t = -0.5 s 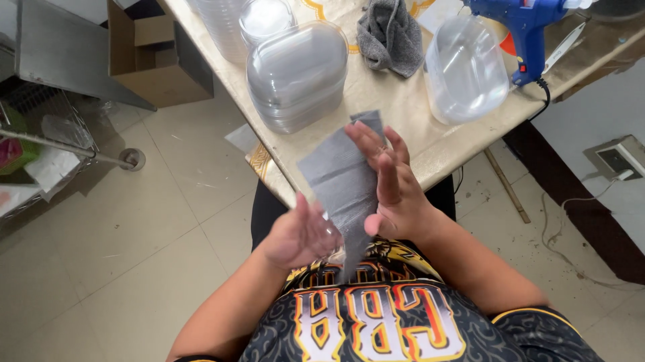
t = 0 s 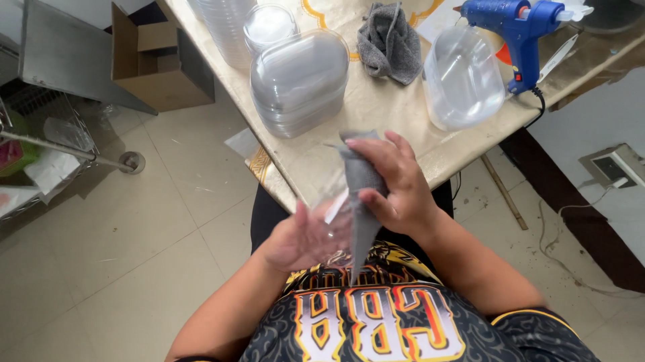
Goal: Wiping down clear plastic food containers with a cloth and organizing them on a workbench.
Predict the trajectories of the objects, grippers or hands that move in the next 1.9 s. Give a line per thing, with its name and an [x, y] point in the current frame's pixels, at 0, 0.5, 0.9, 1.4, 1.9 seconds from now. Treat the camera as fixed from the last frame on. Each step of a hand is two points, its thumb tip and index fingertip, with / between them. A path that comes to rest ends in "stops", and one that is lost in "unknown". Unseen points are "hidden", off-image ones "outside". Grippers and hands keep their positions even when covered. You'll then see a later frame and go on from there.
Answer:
light gray wiping cloth: [363, 196] [335, 215] [373, 211] [333, 222] [343, 212]
clear plastic container lid: [333, 206] [310, 200] [325, 192] [343, 182] [336, 156]
left hand: [299, 200]/[354, 195] [267, 183]/[336, 172] [306, 199]/[363, 195] [321, 203]/[343, 190] [356, 215]/[355, 164]
right hand: [360, 213]/[347, 147] [355, 268]/[357, 229] [324, 247]/[324, 210] [341, 206]/[328, 180] [380, 179]/[362, 128]

